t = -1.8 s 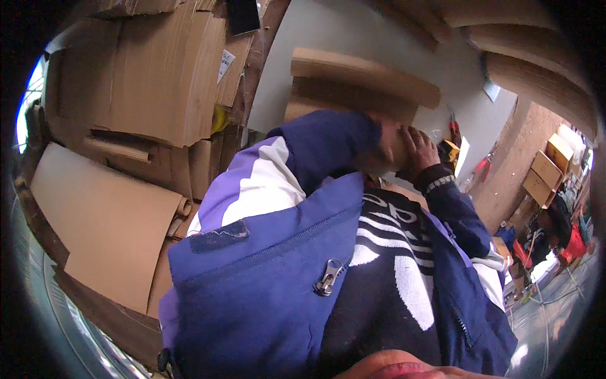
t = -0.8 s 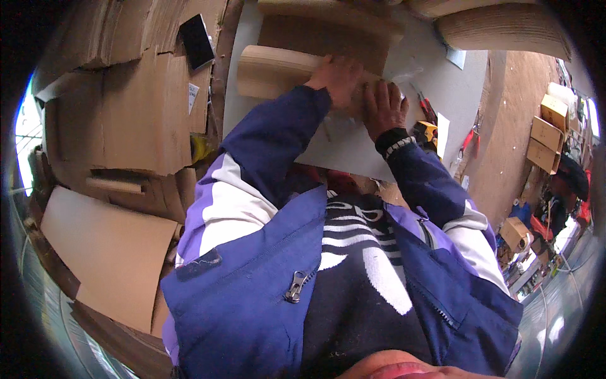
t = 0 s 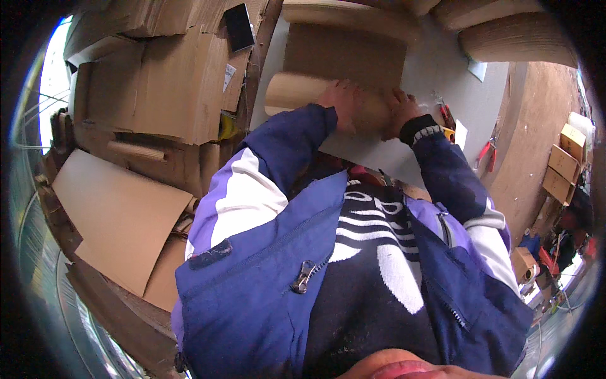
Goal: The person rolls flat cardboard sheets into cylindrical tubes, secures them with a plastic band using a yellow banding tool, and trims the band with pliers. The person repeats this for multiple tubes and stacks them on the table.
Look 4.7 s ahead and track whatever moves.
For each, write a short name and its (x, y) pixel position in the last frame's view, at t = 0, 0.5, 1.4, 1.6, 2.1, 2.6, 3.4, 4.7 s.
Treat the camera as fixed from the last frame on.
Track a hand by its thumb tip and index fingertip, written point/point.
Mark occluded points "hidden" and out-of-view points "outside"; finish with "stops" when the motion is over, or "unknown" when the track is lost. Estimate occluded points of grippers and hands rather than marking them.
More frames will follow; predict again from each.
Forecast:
rolled corrugated cardboard tube: (327, 99) (336, 125) (330, 141) (334, 141) (338, 136) (344, 125) (350, 109) (316, 84)
left hand: (351, 126)/(360, 94) (315, 138)/(327, 98) (304, 154)/(309, 121) (308, 148)/(308, 122) (338, 155)/(342, 119) (340, 141)/(348, 107) (345, 121)/(359, 87) (370, 109)/(378, 87)
right hand: (385, 134)/(387, 95) (382, 145)/(375, 128) (378, 161)/(375, 138) (378, 159)/(374, 136) (375, 159)/(372, 134) (382, 147)/(382, 108) (388, 132)/(380, 90) (392, 125)/(393, 76)

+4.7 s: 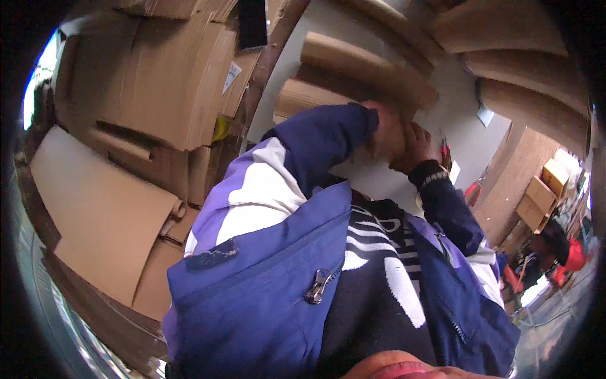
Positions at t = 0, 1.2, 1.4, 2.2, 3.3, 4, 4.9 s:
rolled corrugated cardboard tube: (327, 102) (356, 99) (349, 98) (329, 114) (336, 117) (325, 120) (336, 124)
red and black utility knife: (445, 152) (445, 152) (445, 152) (445, 152) (415, 123) (319, 80) (417, 133)
left hand: (379, 143)/(391, 119) (409, 153)/(425, 131) (406, 155)/(422, 132) (367, 152)/(380, 119) (374, 149)/(383, 122) (376, 126)/(392, 124) (367, 149)/(375, 132)
right hand: (394, 158)/(406, 110) (411, 160)/(420, 111) (406, 157)/(413, 112) (379, 150)/(383, 122) (403, 126)/(401, 107) (330, 84)/(323, 79) (418, 141)/(409, 128)

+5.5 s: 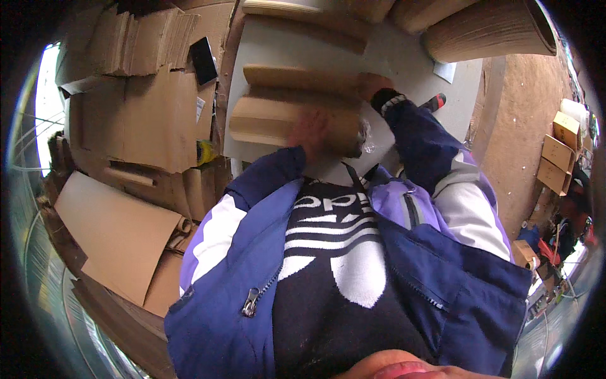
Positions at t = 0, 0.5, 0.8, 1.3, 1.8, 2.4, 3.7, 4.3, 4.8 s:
rolled corrugated cardboard tube: (292, 123) (293, 127) (285, 127) (315, 148) (300, 149) (301, 147) (289, 140) (314, 147) (303, 123)
curled cardboard offcut strip: (305, 81) (311, 25) stops
yellow tape dispenser: (411, 155) (411, 155) (411, 155) (411, 155) (411, 155) (396, 153) (364, 135) (353, 175) (352, 162)
left hand: (324, 138)/(331, 117) (326, 143)/(332, 124) (325, 133)/(327, 119) (343, 120)/(345, 117) (317, 137)/(333, 120) (320, 159)/(335, 138) (334, 160)/(347, 142) (336, 161)/(352, 126) (325, 119)/(333, 85)
right hand: (352, 92)/(352, 74) (337, 108)/(336, 79) (342, 150)/(341, 118) (339, 151)/(336, 130) (328, 151)/(323, 137) (398, 168)/(403, 157) (360, 150)/(373, 125) (342, 202)/(359, 180) (344, 182)/(355, 164)

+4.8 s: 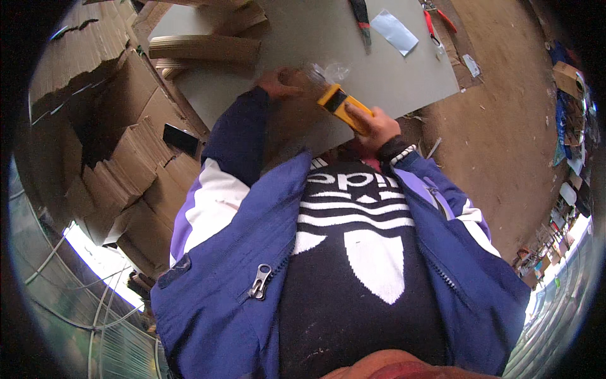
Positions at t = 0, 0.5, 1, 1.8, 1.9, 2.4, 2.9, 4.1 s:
rolled corrugated cardboard tube: (289, 114) (265, 85) (286, 124) (273, 106) (291, 126) (272, 122) (265, 101) (288, 119)
yellow tape dispenser: (345, 108) (352, 113) (346, 98) (323, 83) (353, 99) (348, 97) (312, 76) (356, 105)
left hand: (300, 95)/(283, 66) (299, 88)/(272, 55) (290, 93)/(279, 74) (291, 90)/(268, 57) (309, 100)/(292, 69) (313, 100)/(286, 68) (281, 85)/(251, 54) (298, 102)/(261, 79)
right hand: (357, 129)/(349, 107) (362, 132)/(351, 107) (360, 115)/(348, 97) (345, 99)/(332, 81) (368, 115)/(356, 96) (369, 120)/(356, 96) (329, 96)/(318, 74) (369, 122)/(355, 101)

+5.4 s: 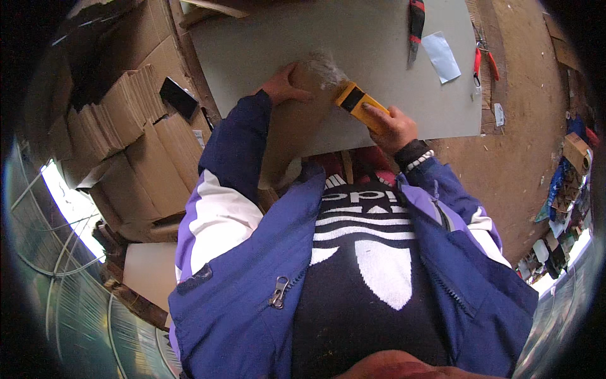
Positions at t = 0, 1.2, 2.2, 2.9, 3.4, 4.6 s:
rolled corrugated cardboard tube: (292, 118) (293, 89) (308, 72) (294, 78) (301, 130) (319, 96)
yellow tape dispenser: (363, 107) (420, 83) (403, 96) (345, 137) (360, 109) (350, 139)
left hand: (308, 96)/(291, 64) (345, 107)/(348, 60) (333, 77)/(329, 36) (339, 100)/(341, 54) (341, 146)/(323, 102) (354, 91)/(345, 55)
right hand: (373, 127)/(366, 105) (431, 102)/(427, 71) (410, 117)/(410, 92) (365, 143)/(352, 126) (387, 97)/(364, 89) (353, 146)/(346, 126)

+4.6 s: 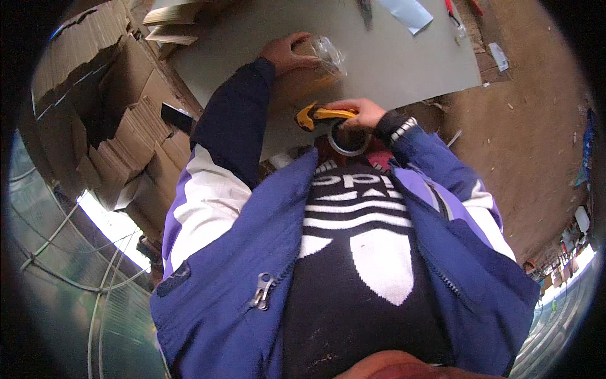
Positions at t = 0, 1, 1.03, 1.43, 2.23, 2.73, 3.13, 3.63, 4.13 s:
rolled corrugated cardboard tube: (289, 85) (267, 80) (258, 76) (258, 59) (264, 119) (312, 102) (356, 184) (355, 163) (343, 119)
yellow tape dispenser: (329, 119) (272, 137) (277, 137) (354, 135) (421, 91) (427, 91) (425, 83) (407, 122) (400, 114)
left hand: (320, 70)/(306, 38) (318, 62)/(303, 34) (317, 64)/(303, 33) (240, 75)/(225, 54) (268, 147)/(258, 143) (263, 61)/(273, 45) (346, 182)/(366, 169) (341, 122)/(346, 143) (316, 159)/(318, 155)
right hand: (332, 126)/(324, 107) (262, 148)/(256, 138) (275, 146)/(270, 135) (356, 145)/(357, 124) (420, 108)/(431, 81) (429, 109)/(437, 79) (428, 123)/(441, 61) (433, 152)/(426, 105) (432, 136)/(402, 93)

